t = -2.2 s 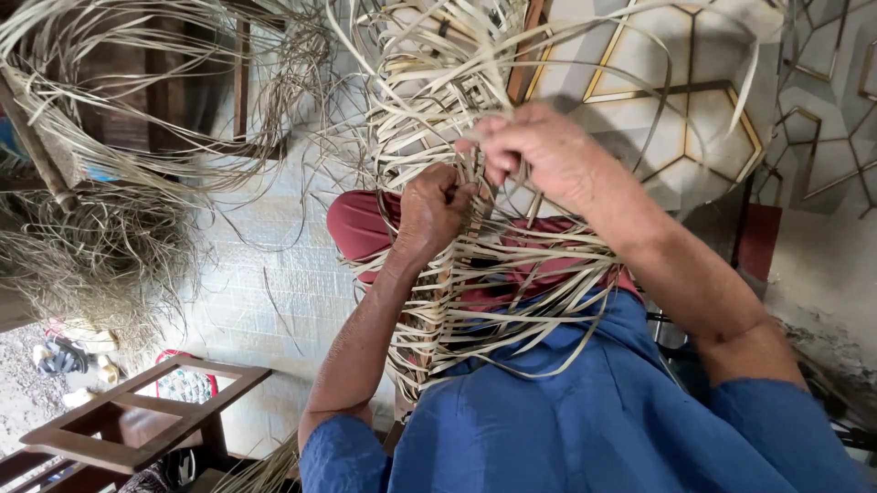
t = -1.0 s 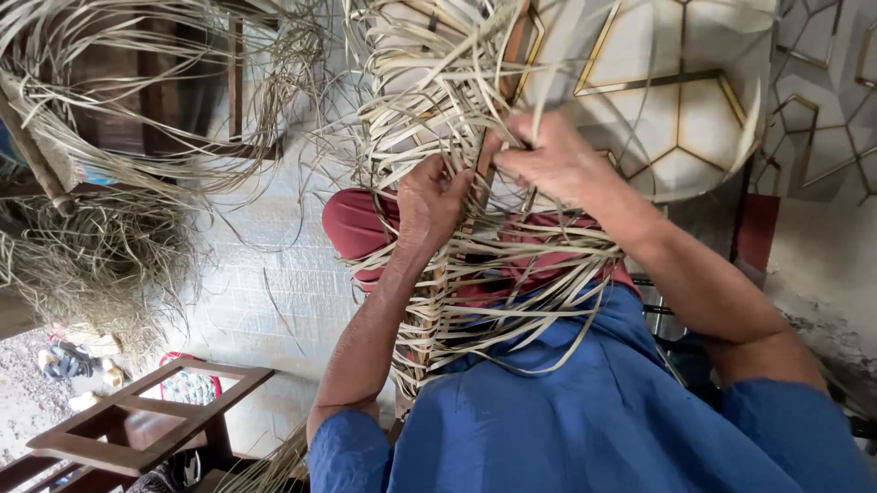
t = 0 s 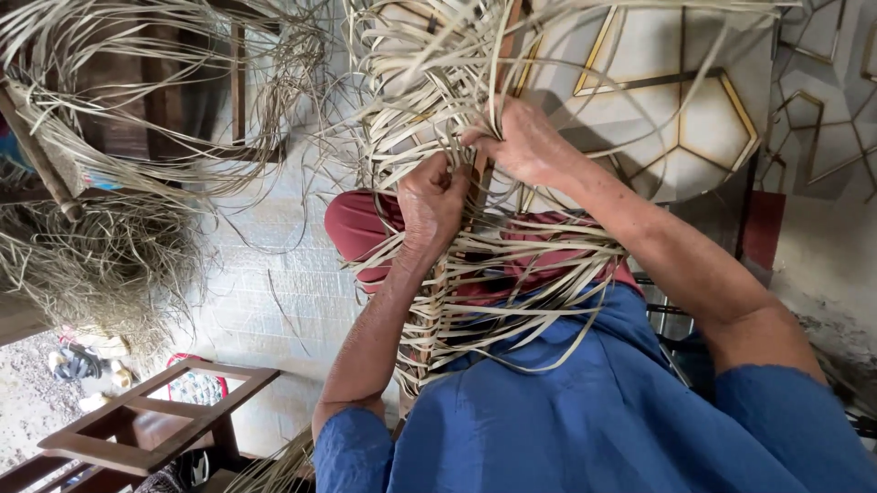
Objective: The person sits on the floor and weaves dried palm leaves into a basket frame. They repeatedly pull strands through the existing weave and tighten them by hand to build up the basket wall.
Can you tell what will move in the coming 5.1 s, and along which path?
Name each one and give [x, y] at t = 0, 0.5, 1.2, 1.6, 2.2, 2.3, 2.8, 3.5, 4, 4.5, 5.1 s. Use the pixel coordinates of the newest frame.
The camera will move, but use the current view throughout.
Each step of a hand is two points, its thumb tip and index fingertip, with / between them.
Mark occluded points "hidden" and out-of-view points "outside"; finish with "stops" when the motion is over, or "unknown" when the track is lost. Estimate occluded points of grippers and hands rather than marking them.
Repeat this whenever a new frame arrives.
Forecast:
left hand: [458, 167]/[452, 187] [475, 168]/[463, 188] [465, 164]/[455, 186] [468, 157]/[459, 184] [474, 160]/[454, 179] [472, 161]/[452, 177] [403, 72]/[410, 81] [465, 170]/[439, 178] [442, 129]/[435, 140] [453, 190]/[446, 174] [409, 351]/[424, 278]
right hand: [470, 149]/[468, 133] [460, 156]/[465, 148] [482, 187]/[491, 183] [488, 179]/[494, 166] [794, 79]/[800, 77] [660, 164]/[658, 159] [494, 202]/[495, 207] [471, 159]/[455, 152] [476, 171]/[471, 160] [468, 170]/[468, 157] [465, 179]/[458, 166]

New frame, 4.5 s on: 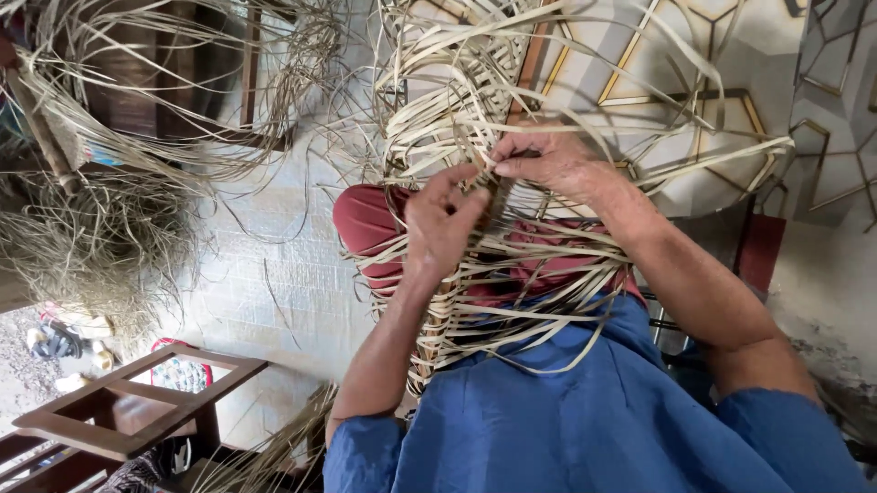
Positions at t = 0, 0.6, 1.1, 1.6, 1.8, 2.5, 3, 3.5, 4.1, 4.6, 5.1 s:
left hand: [476, 191]/[468, 175] [433, 346]/[452, 274] [488, 254]/[508, 253] [516, 289]/[527, 241] [298, 389]/[317, 392] [486, 191]/[466, 196] [464, 171]/[442, 178] [465, 187]/[463, 207] [443, 191]/[454, 202] [454, 202]/[453, 210] [469, 208]/[474, 210]
right hand: [492, 172]/[492, 159] [486, 181]/[479, 168] [505, 191]/[480, 201] [585, 267]/[557, 273] [509, 307]/[509, 312] [509, 149]/[510, 141] [494, 131]/[505, 107] [506, 57]/[541, 38] outside unknown

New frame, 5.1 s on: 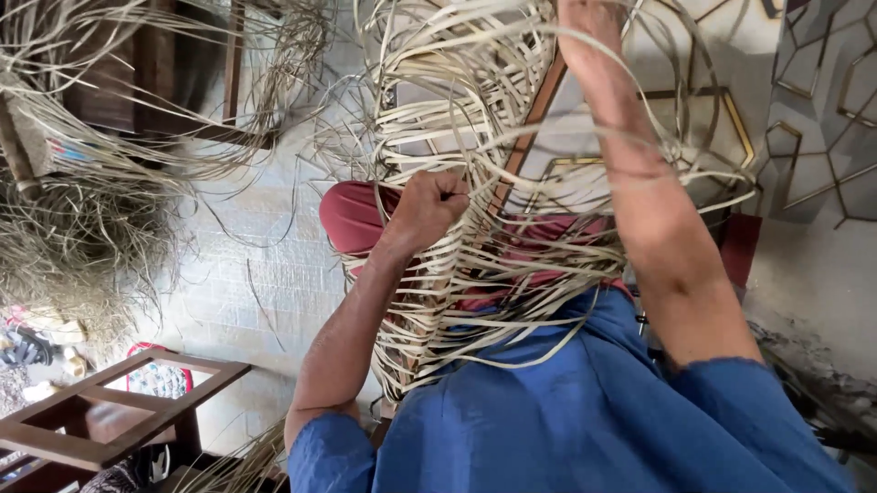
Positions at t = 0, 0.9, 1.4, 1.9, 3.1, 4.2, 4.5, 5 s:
left hand: [465, 204]/[470, 205] [471, 206]/[478, 203] [483, 199]/[476, 208] [486, 199]/[481, 205] [471, 196]/[471, 206] [485, 185]/[471, 196] stops

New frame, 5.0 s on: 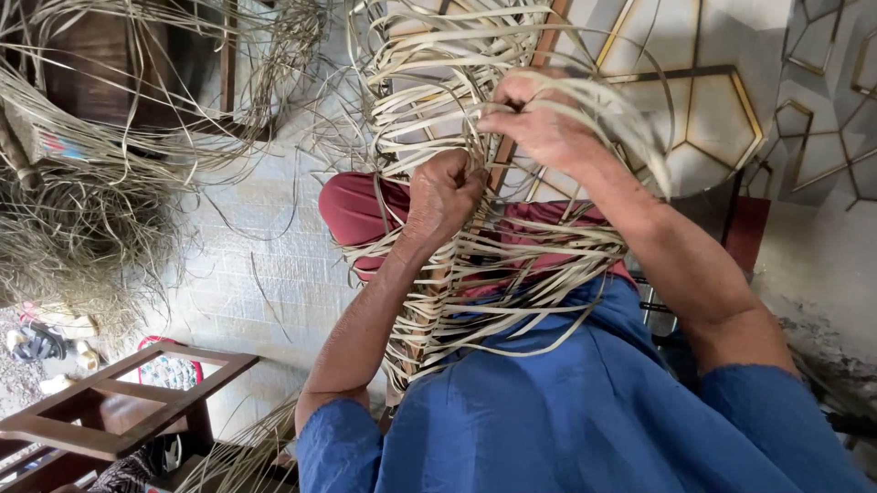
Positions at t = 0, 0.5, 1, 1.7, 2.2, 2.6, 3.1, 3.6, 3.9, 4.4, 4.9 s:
left hand: [473, 175]/[461, 191] [485, 163]/[474, 174] [482, 167]/[478, 168] [468, 155]/[468, 177] [469, 158]/[462, 174] [482, 159]/[473, 169] [477, 149]/[471, 170] [477, 154]/[470, 170] [480, 153]/[471, 158] [398, 18]/[406, 22] [484, 158]/[456, 177]
right hand: [476, 126]/[491, 131] [505, 153]/[523, 165] [504, 176]/[505, 174] [488, 144]/[486, 138] [482, 139]/[491, 128] [491, 182]/[498, 174] [694, 128]/[673, 102] [779, 84]/[817, 88] [518, 219]/[514, 182] [505, 201]/[513, 204] [489, 158]/[474, 148]

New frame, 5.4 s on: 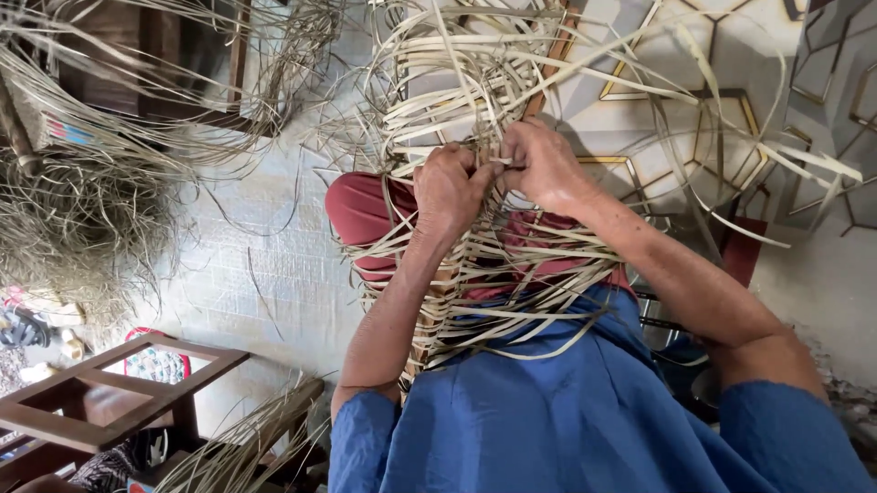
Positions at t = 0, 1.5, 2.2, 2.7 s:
left hand: [495, 172]/[471, 184] [35, 427]/[36, 380] [484, 167]/[469, 170] [223, 162]/[204, 172]
right hand: [504, 183]/[510, 163] [499, 181]/[490, 174] [503, 177]/[506, 156] [498, 175]/[505, 160]

